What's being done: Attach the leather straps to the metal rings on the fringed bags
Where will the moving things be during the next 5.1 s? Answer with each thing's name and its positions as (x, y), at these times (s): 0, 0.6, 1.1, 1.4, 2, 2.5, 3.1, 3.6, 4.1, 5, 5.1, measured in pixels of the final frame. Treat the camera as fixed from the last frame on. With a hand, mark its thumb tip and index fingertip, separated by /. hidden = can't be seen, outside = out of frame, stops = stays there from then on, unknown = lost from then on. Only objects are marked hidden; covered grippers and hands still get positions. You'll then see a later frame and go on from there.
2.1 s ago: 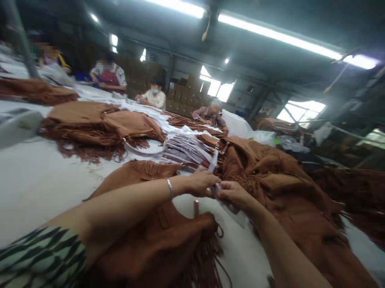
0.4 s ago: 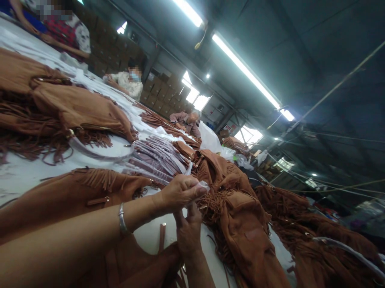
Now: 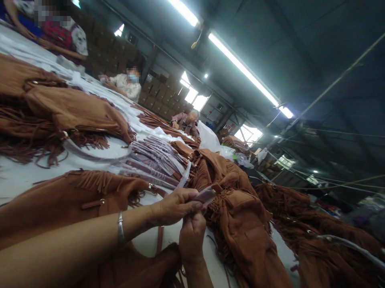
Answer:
brown fringed suede bag: (81, 232) (81, 232) (81, 232) (81, 232) (81, 232) outside outside outside outside outside outside
plastic-wrapped leather strap: (196, 201) (197, 208) (196, 213) (199, 223) (196, 220) (189, 219) (177, 214) (160, 200) (161, 202) (165, 208) (166, 208)
left hand: (203, 204)/(199, 209) (202, 212)/(194, 216) (198, 214)/(184, 217) (199, 222)/(184, 226) (202, 221)/(191, 226) (186, 280)/(183, 273) (183, 225)/(180, 217) (168, 215)/(165, 214) (167, 217)/(166, 212) (166, 221)/(169, 222) (167, 221)/(171, 222)
right hand: (186, 203)/(181, 195) (219, 202)/(215, 200) (228, 223)/(225, 204) (225, 225)/(218, 210) (229, 207)/(215, 213) (214, 205)/(204, 212) (180, 229)/(180, 226) (168, 218)/(167, 217) (172, 216)/(172, 218) (175, 215)/(175, 216) (185, 209)/(183, 213)

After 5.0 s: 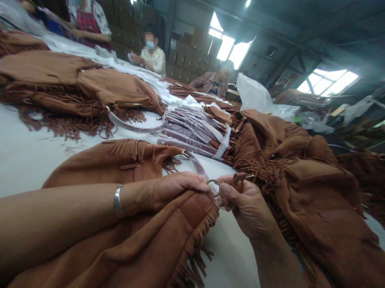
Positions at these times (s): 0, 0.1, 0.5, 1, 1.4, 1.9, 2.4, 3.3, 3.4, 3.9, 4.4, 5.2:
brown fringed suede bag: (120, 228) (122, 228) (121, 232) (119, 231) (122, 228) (120, 233) (119, 240) (118, 239) (116, 239) (110, 246) (113, 234) (117, 215)
plastic-wrapped leather strap: (205, 174) (206, 174) (213, 178) (214, 180) (218, 180) (230, 183) (230, 186) (221, 190) (220, 189) (220, 187) (221, 214) (210, 187)
left hand: (207, 187)/(211, 190) (209, 188)/(214, 190) (210, 181)/(225, 192) (206, 179)/(218, 189) (209, 185)/(214, 193) (213, 190)/(212, 205) (213, 196)/(211, 211) (217, 199)/(205, 211) (217, 198)/(203, 211) (214, 197)/(207, 206) unknown
right hand: (218, 182)/(217, 184) (231, 177)/(228, 182) (243, 173)/(234, 178) (237, 178)/(226, 185) (235, 184)/(228, 189) (226, 208)/(225, 215) (223, 215)/(230, 229) (215, 216)/(228, 233) (215, 215)/(227, 232) (213, 210)/(225, 224) (221, 201)/(225, 210) (206, 197)/(210, 202)

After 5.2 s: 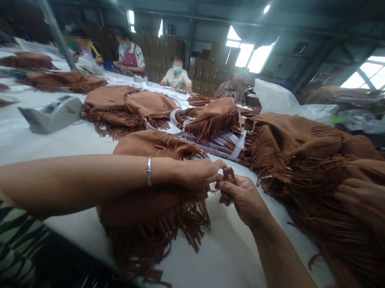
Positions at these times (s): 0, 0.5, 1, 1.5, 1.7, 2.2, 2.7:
brown fringed suede bag: (153, 188) (141, 186) (144, 171) (139, 168) stops
plastic-wrapped leather strap: (220, 174) (206, 177) (207, 169) (215, 175) (213, 173) (208, 172) (204, 173)
left hand: (221, 180)/(220, 177) (210, 195)/(200, 190) (202, 186)/(198, 184) (199, 184)/(197, 183) (198, 186)/(197, 183) (198, 186)/(197, 185) (200, 204)/(196, 197)
right hand: (215, 182)/(220, 187) (208, 184)/(216, 191) (210, 178)/(211, 188) (204, 193)/(204, 200) (204, 192)/(207, 201) (204, 186)/(208, 199) (201, 185)/(208, 197)

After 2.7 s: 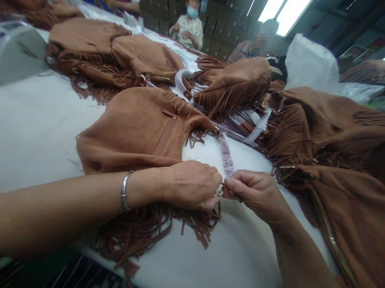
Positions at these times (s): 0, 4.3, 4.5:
brown fringed suede bag: (138, 148) (141, 41) (141, 41)
right hand: (224, 179)/(230, 193) (242, 174)/(240, 171) (242, 176)/(239, 173)

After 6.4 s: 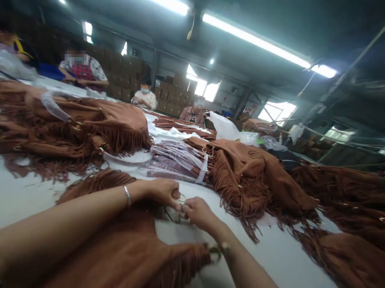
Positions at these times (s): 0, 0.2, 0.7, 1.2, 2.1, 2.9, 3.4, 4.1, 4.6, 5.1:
brown fringed suede bag: (114, 244) (106, 232) (107, 221) (107, 224) (110, 213) stops
plastic-wrapped leather strap: hidden (172, 174) (168, 168) (163, 168) (181, 156) (219, 212) (257, 270) (243, 239) (277, 238) (238, 251)
left hand: (180, 206)/(175, 197) (177, 201)/(175, 197) (175, 198)/(173, 194) (175, 198)/(172, 195) (171, 166)/(175, 167) (220, 157)/(220, 173) (254, 209)/(250, 230) (244, 214)/(243, 218) (224, 158)/(220, 176) (218, 188)/(212, 200)
right hand: (182, 205)/(183, 210) (193, 183)/(188, 181) (176, 169)/(176, 169) (168, 169)/(165, 168) (175, 144)/(175, 149) (214, 211)/(207, 219) (246, 249)/(246, 265) (245, 171)/(229, 176) (233, 186)/(236, 194) (211, 196)/(207, 202)

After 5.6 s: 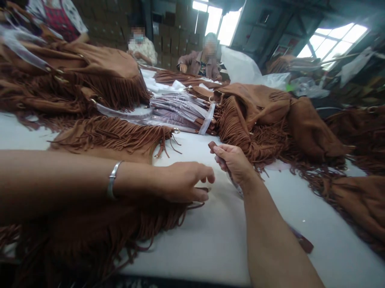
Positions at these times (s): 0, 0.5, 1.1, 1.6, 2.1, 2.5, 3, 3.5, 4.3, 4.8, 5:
brown fringed suede bag: (102, 192) (95, 198) (97, 183) (100, 172) (103, 170) (102, 178) (101, 175) (103, 176) (105, 170) (105, 170) (106, 167)
plastic-wrapped leather strap: (256, 202) (255, 213) (227, 188) (219, 184) (223, 185) (243, 187) (231, 180) (229, 179) (239, 178) (244, 180) (247, 181)
left hand: (206, 194)/(211, 181) (192, 185)/(200, 164) (185, 163)/(189, 154) (179, 158)/(198, 151) (188, 150)/(199, 160) (192, 174)/(194, 176) (184, 159)/(192, 167) (183, 159)/(192, 171) (185, 160)/(192, 164) (188, 149)/(192, 165) (184, 148)/(196, 157)
right hand: (212, 147)/(212, 153) (207, 151)/(207, 158) (205, 146)/(203, 153) (204, 146)/(201, 152) (204, 146)/(204, 149) (198, 169)/(198, 171) (187, 159)/(193, 165) (187, 159)/(192, 165) (199, 156)/(202, 163) (198, 156)/(202, 162) (200, 153)/(203, 161)

